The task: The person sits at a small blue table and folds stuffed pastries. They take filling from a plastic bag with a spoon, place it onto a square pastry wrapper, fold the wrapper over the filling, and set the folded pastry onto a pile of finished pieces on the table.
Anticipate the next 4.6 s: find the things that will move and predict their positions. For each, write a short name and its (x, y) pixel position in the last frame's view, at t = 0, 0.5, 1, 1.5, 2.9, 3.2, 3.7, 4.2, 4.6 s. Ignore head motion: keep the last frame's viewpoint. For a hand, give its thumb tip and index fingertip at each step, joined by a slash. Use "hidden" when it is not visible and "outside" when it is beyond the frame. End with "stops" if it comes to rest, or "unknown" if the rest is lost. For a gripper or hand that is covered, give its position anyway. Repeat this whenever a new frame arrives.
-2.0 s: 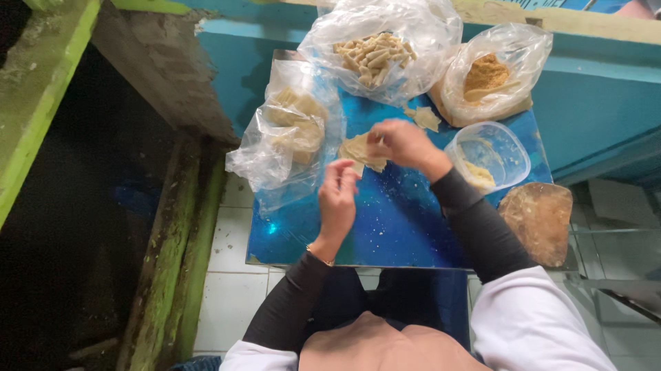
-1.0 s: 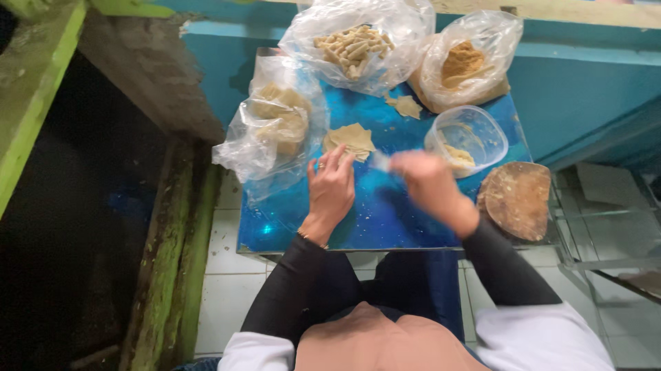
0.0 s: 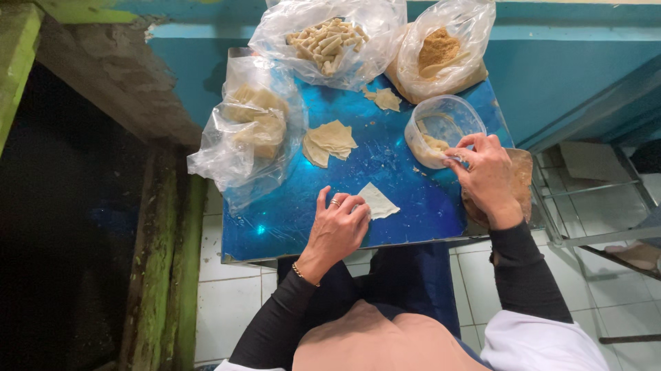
pale pastry wrapper: (377, 202) (377, 202) (377, 204) (377, 204) (372, 216) (381, 231) (371, 211) (375, 223) (374, 232)
left hand: (367, 217)/(365, 213) (365, 218)/(365, 213) (364, 220)/(365, 214) (364, 221)/(365, 215) (339, 209)/(347, 203) (358, 230)/(369, 228) (365, 214)/(376, 212) (362, 227)/(374, 211) (361, 233)/(376, 220)
right hand: (445, 161)/(447, 154) (441, 166)/(446, 159) (407, 196)/(383, 183) (397, 190)/(376, 180) (389, 203)/(380, 203) (404, 216)/(385, 216) (383, 233)/(371, 215) (388, 217)/(389, 196) (385, 216)/(382, 214)

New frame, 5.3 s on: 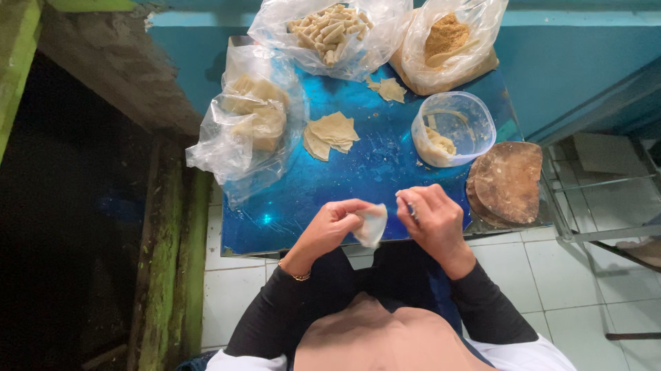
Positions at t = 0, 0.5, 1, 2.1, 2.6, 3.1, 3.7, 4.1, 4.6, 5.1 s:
pale pastry wrapper: (371, 224) (389, 208) (386, 210) stops
small white plastic spoon: (452, 55) (452, 55) (452, 55) (446, 56) (441, 58) (442, 62) (461, 43) (464, 37) (460, 35) (456, 33)
left hand: (360, 221)/(382, 211) (397, 224)/(381, 203) (368, 224)/(370, 218) (368, 230)/(369, 220) (370, 233)/(366, 227) (371, 235)/(367, 229) (369, 230)/(367, 220) (370, 233)/(366, 227) stops
right hand: (400, 200)/(401, 193) (422, 192)/(426, 184) (384, 192)/(398, 179) (443, 45)/(451, 42) (452, 39)/(454, 40) (438, 64)/(439, 61) (477, 41)/(481, 41) (467, 29)/(468, 25) (447, 30)/(448, 28) (459, 36)/(462, 35)

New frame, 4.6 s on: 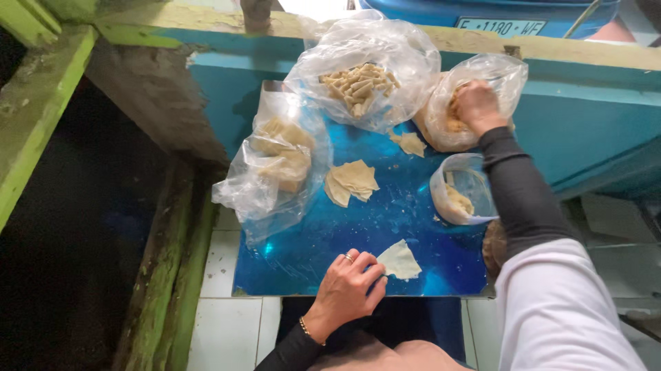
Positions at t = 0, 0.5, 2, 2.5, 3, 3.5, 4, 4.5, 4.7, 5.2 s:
pale pastry wrapper: (399, 261) (398, 262) (399, 254) (396, 258) (397, 257) (393, 253) (394, 254) (395, 248) stops
small white plastic spoon: (476, 97) (473, 95) (411, 250) (472, 152) (462, 118) (471, 114) stops
left hand: (384, 279)/(380, 274) (384, 281)/(380, 276) (384, 273)/(394, 258) (374, 264)/(372, 255) (378, 258)/(372, 256) (379, 259)/(370, 255) (387, 267)/(387, 255) (388, 255)/(388, 254) (388, 248)/(386, 246) (392, 252)/(387, 251)
right hand: (464, 91)/(464, 88) (474, 97)/(478, 96) (421, 251)/(419, 244) (490, 154)/(484, 149) (460, 126)/(468, 111) (411, 262)/(416, 259) (400, 270)/(407, 257) (397, 261)/(400, 255) (397, 254)/(402, 250) (398, 249)/(402, 245)

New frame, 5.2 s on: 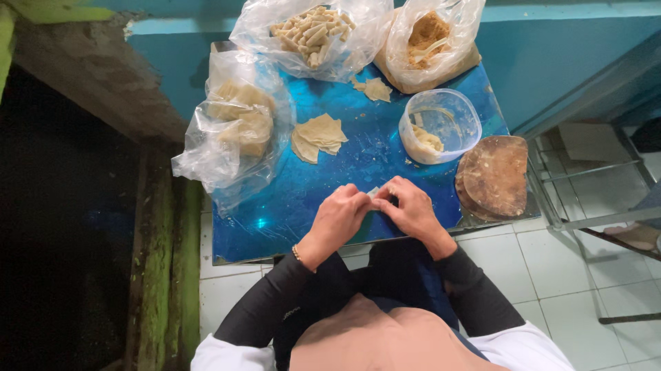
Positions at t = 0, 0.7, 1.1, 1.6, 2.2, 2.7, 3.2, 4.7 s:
pale pastry wrapper: (373, 197) (375, 196) (376, 197) (376, 193) (363, 178) (329, 10) hidden hidden
pale pastry wrapper: hidden hidden hidden hidden hidden hidden (326, 129) (364, 197)
left hand: (371, 205)/(365, 205) (370, 204)/(365, 202) (369, 208)/(369, 200) (367, 196)/(366, 193) (354, 169)/(356, 176) (333, 163)/(345, 171) (293, 157)/(308, 154) (347, 219)/(350, 210)
right hand: (376, 202)/(380, 197) (378, 201)/(378, 196) (378, 204)/(376, 197) (378, 202)/(379, 192) (367, 182)/(368, 173) outside (337, 129)/(337, 124) (436, 163)/(439, 143)

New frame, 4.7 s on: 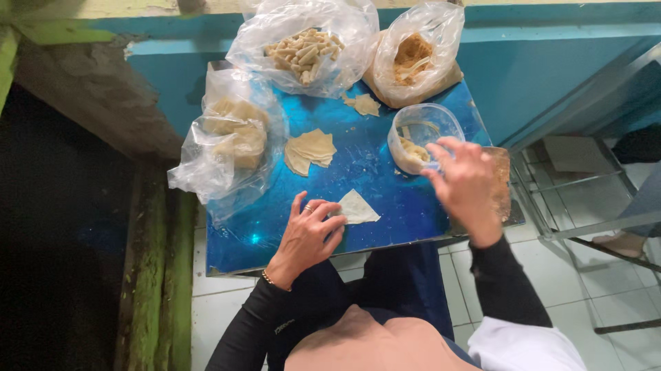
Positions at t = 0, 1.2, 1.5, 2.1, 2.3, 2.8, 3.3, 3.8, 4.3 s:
pale pastry wrapper: (356, 208) (357, 212) (358, 213) (356, 211) (356, 214) (356, 216) (351, 227) (359, 249) (362, 215)
left hand: (340, 230)/(343, 221) (343, 235)/(346, 228) (343, 235)/(344, 227) (344, 237)/(345, 227) (346, 240)/(347, 227) (341, 233)/(342, 231) (328, 223)/(339, 213) (344, 252)/(345, 250) (348, 212)/(347, 209)
right hand: (425, 175)/(426, 156) (412, 172)/(417, 163) (416, 172)/(413, 164) (380, 200)/(362, 187) (378, 210)/(355, 199) (383, 191)/(381, 180) (368, 218)/(361, 212) (375, 245)/(367, 239) (379, 222)/(377, 218)

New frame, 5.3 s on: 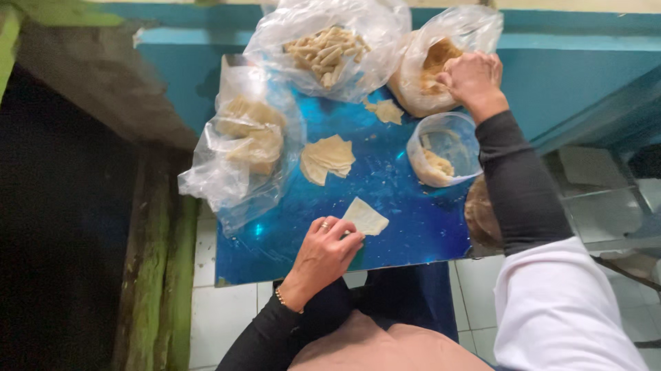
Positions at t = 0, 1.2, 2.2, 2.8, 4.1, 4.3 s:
small white plastic spoon: (441, 79) (381, 194) (420, 151) (431, 73) stops
left hand: (359, 248)/(358, 243) (347, 224)/(352, 210) (343, 238)/(344, 224) (342, 237)/(334, 227) (350, 233)/(355, 227) (353, 224)/(352, 221)
right hand: (439, 80)/(450, 76) (395, 188)/(393, 185) (445, 151)/(438, 151) (397, 188)/(398, 189) (364, 239)/(364, 223) (362, 227)/(363, 220)

